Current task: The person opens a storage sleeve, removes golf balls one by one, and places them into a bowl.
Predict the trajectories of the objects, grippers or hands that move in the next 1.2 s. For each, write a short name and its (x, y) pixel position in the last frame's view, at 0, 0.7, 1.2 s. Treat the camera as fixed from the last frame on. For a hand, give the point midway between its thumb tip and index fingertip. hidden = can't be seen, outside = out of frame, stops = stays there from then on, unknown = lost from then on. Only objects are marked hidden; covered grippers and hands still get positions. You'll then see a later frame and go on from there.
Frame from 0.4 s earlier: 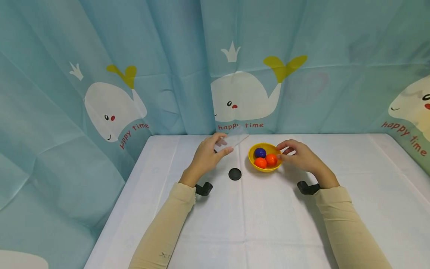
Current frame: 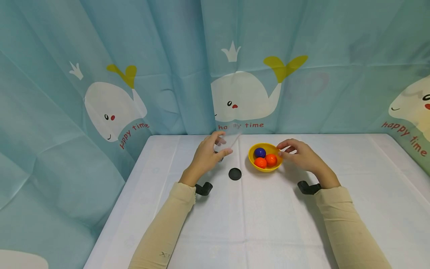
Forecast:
clear plastic storage tube: (228, 142) (222, 148) (222, 150)
left hand: (229, 142) (224, 147) (224, 151)
right hand: (278, 151) (283, 145) (286, 144)

